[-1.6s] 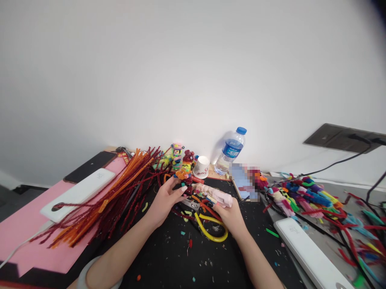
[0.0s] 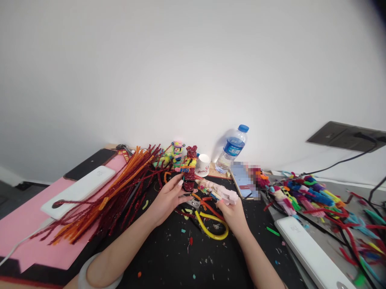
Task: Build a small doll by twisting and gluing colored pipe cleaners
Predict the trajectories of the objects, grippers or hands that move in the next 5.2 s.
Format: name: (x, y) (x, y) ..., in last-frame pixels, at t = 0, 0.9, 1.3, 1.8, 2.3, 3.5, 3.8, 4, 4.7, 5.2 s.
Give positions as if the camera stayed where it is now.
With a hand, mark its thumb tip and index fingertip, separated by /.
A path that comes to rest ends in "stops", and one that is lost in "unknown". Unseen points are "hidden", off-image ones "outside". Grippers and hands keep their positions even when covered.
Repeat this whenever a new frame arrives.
dark red and orange pipe cleaner doll: (189, 169) (190, 169) (191, 169) (175, 160) (185, 165) (191, 174) (174, 161) (160, 158) (145, 156) (147, 156)
pale pink glue gun: (219, 192) (219, 192) (219, 193) (215, 184) (212, 185) (220, 194) stops
bent orange pipe cleaner: (166, 175) (166, 175) (166, 175) (166, 175) (166, 175) (166, 175) (166, 175) (166, 175) (163, 177) (185, 166)
left hand: (184, 182)/(185, 173) (184, 181)/(188, 175) (183, 182)/(185, 172) (178, 177)/(173, 170) (184, 184)/(176, 175) (189, 192)/(185, 175) (177, 177)/(167, 168) (167, 171)/(156, 164) (159, 167)/(150, 161) (160, 168)/(152, 161)
right hand: (215, 200)/(209, 186) (215, 200)/(208, 189) (214, 199)/(209, 189) (225, 196)/(223, 181) (215, 182)/(208, 181) (213, 169)/(210, 154) (209, 176)/(205, 178) (201, 180)/(199, 184) (171, 186)/(169, 186) (187, 172)/(186, 172)

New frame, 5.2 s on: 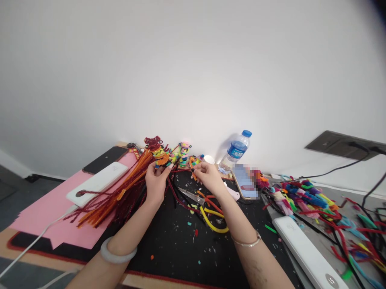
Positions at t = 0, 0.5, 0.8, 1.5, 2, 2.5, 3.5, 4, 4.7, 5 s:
dark red and orange pipe cleaner doll: (159, 155) (164, 156) (163, 156) (164, 157) (170, 158) (170, 158) (179, 161) stops
bent orange pipe cleaner: (194, 165) (189, 182) stops
single dark red pipe cleaner: (176, 198) (178, 199) (197, 183) (181, 212) stops
left hand: (171, 166)/(163, 159) (174, 168)/(167, 160) (174, 167)/(166, 160) (175, 168)/(168, 162) (178, 170)/(172, 164) (179, 170)/(172, 165) (185, 176)/(181, 168) stops
right hand: (195, 171)/(193, 171) (192, 206)/(188, 205) (202, 193)/(201, 193) (180, 192)/(177, 196) (191, 164)/(188, 165) (190, 166)/(188, 165) (209, 181)/(201, 187) (211, 190)/(210, 184) (212, 188)/(215, 193) (215, 191)/(215, 195)

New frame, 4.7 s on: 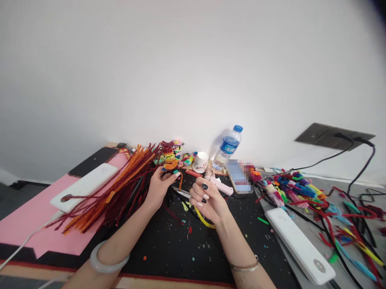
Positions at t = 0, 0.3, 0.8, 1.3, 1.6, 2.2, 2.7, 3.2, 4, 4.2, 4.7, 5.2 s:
dark red and orange pipe cleaner doll: (170, 161) (170, 161) (170, 160) (176, 161) (183, 170) (176, 174) (170, 181) (167, 185) (160, 191) stops
left hand: (179, 174)/(174, 166) (179, 174)/(174, 165) (179, 174)/(174, 166) (180, 176)/(173, 169) (180, 182)/(174, 181) (170, 168)/(163, 176) (164, 183)/(156, 186) (197, 189)/(190, 189) (191, 185)/(196, 189) (192, 187)/(197, 191) (190, 191)/(188, 197) (194, 197)/(190, 202)
right hand: (203, 185)/(207, 190) (206, 188)/(207, 192) (215, 176)/(213, 198) (222, 176)/(221, 208) (224, 176)/(226, 231) (229, 169)/(200, 207) (226, 167)/(204, 193) (224, 167)/(201, 185) (225, 173)/(196, 183) (224, 174)/(195, 184) (218, 181)/(194, 188) (199, 192)/(203, 199)

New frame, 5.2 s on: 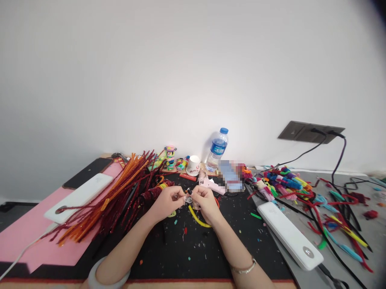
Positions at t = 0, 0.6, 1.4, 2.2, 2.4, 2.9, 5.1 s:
left hand: (187, 197)/(183, 202) (187, 197)/(187, 202) (188, 198)/(186, 201) (184, 187)/(183, 192) (190, 195)/(191, 183) (207, 220)/(209, 192) (210, 195)/(218, 197)
right hand: (190, 192)/(195, 198) (193, 191)/(196, 196) (198, 189)/(195, 194) (206, 178)/(186, 185) (212, 178)/(188, 179) (210, 181)/(190, 178) unknown

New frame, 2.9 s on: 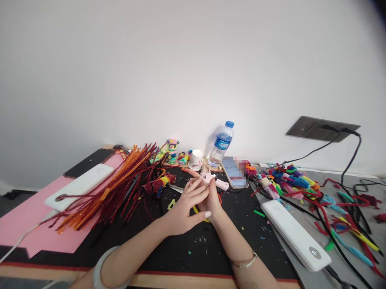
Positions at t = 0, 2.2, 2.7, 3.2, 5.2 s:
left hand: (209, 215)/(213, 187) (214, 189)/(223, 190) (221, 192)/(227, 186) (208, 187)/(216, 187) (219, 204)/(228, 188)

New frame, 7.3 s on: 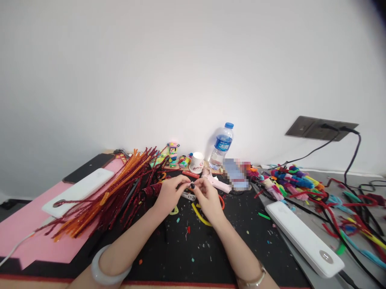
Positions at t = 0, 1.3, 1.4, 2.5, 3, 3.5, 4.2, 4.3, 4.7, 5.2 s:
dark red and orange pipe cleaner doll: (154, 189) (154, 189) (154, 189) (154, 189) (154, 189) (159, 187) (163, 182) (161, 182) (168, 165) (183, 164)
pale pink glue gun: (216, 183) (216, 183) (216, 183) (216, 183) (216, 183) (216, 183) (211, 180) stops
left hand: (189, 183)/(191, 184) (187, 186)/(193, 180) (186, 186)/(192, 179) (182, 181)/(186, 185) (182, 175)/(186, 174) (157, 178)/(152, 177) (158, 185)/(153, 186) (156, 181)/(154, 186) (160, 174)/(167, 174) (177, 171)/(180, 174)
right hand: (195, 185)/(195, 184) (196, 185)/(192, 188) (194, 185)/(191, 188) (189, 179)/(188, 182) (195, 174)/(193, 177) (193, 172)/(187, 174) (223, 175)/(218, 178) (224, 177)/(219, 175) (221, 183)/(218, 173) (210, 185)/(206, 179)

